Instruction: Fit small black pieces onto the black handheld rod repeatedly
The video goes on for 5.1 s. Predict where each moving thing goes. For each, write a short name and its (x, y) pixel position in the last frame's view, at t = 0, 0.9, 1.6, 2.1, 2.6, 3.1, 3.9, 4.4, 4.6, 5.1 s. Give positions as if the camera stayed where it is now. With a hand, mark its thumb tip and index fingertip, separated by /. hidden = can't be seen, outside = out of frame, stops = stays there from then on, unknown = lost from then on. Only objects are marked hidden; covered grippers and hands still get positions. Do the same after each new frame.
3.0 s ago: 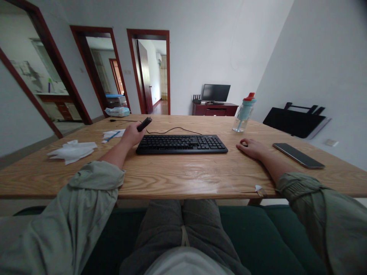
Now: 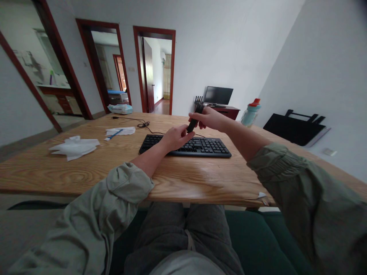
black handheld rod tool: (195, 119) (204, 133) (203, 135) (203, 134) (191, 129) (194, 135) (204, 134) stops
left hand: (194, 133)/(191, 133) (188, 147)/(188, 147) (188, 148)/(188, 148) (197, 142)/(195, 138) (188, 137)/(187, 134) (192, 139)/(189, 137) (189, 144)/(189, 144) (190, 146)/(190, 145) stops
right hand: (188, 116)/(194, 124) (198, 131)/(202, 138) (197, 135)/(200, 135) (197, 137)/(198, 134) (194, 145)/(191, 144) (196, 138)/(194, 130) (200, 131)/(201, 138) (201, 131)/(202, 135) (201, 133)/(203, 137) (199, 132)/(204, 138)

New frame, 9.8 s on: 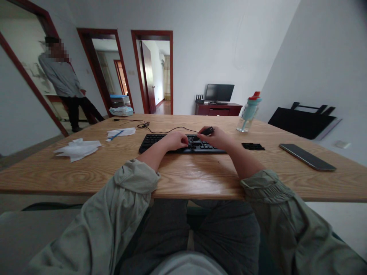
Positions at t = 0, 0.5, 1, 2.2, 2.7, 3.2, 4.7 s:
black handheld rod tool: (205, 133) (203, 134) (199, 130) (203, 132) (212, 125) (213, 126) (205, 133)
left hand: (186, 146)/(187, 146) (199, 143)/(199, 136) (197, 136)/(199, 134) (199, 138)/(201, 131) unknown
right hand: (198, 136)/(199, 137) (199, 138)/(198, 137) (196, 142)/(196, 143) (195, 132)/(195, 134) (206, 122)/(204, 122) (205, 125)/(206, 124) (198, 134)/(200, 138)

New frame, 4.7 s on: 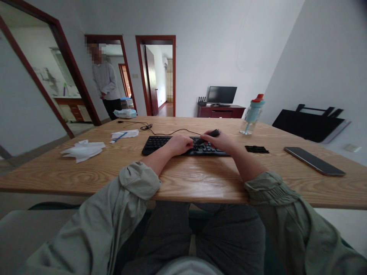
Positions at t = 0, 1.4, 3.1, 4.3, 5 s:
black handheld rod tool: (208, 136) (208, 136) (210, 139) (190, 130) (188, 130)
left hand: (192, 146)/(191, 149) (190, 146)/(191, 147) (191, 148)/(192, 151) (192, 139)/(191, 136) (189, 136)/(187, 136)
right hand: (201, 136)/(203, 141) (201, 136)/(203, 139) (203, 143)/(202, 141) (196, 149)/(190, 147) (195, 149)/(189, 146)

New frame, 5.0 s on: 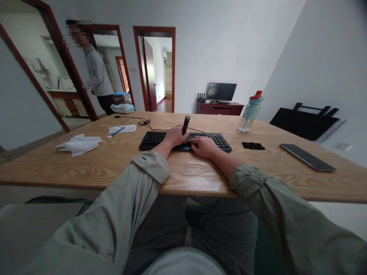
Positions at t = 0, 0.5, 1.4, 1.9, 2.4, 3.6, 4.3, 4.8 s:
black handheld rod tool: (185, 126) (185, 128) (153, 110) (148, 114) (150, 115) (152, 116) (161, 120) (192, 129)
small black keycap: hidden hidden (193, 143) (199, 137) (255, 142) (249, 146) hidden hidden
left hand: (186, 132)/(184, 132) (186, 132)/(184, 133) (162, 115)/(161, 118) (156, 119)/(155, 123) (159, 121)/(158, 124) (161, 122)/(160, 124) (172, 127)/(169, 128) (188, 139)/(191, 135)
right hand: (192, 145)/(187, 142) (192, 145)/(187, 142) (191, 144)/(186, 139) (195, 139)/(193, 137) (253, 139)/(254, 141) (248, 149)/(248, 149) (242, 139)/(243, 141) (180, 133)/(183, 134)

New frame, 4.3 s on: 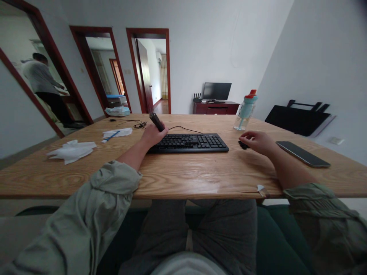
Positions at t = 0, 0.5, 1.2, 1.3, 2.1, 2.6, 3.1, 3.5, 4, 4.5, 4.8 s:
black handheld rod tool: (157, 123) (189, 130) (198, 132) (200, 131) (202, 130) (201, 130) (208, 126) (207, 127) (200, 130) stops
left hand: (169, 129)/(166, 131) (186, 142)/(189, 137) (184, 140)/(188, 136) (182, 139)/(186, 133) (162, 143)/(161, 137) (173, 144)/(171, 134) (194, 161)/(190, 145) (180, 157)/(178, 147) (157, 151)/(157, 150) (180, 146)/(179, 146) (179, 146)/(180, 147)
right hand: (239, 139)/(241, 141) (177, 135)/(181, 136) (184, 135)/(185, 136) (186, 131)/(185, 135) (186, 133)/(188, 136) (186, 133)/(189, 137) (193, 127)/(193, 131) (192, 127)/(193, 132) (186, 130)/(187, 138) stops

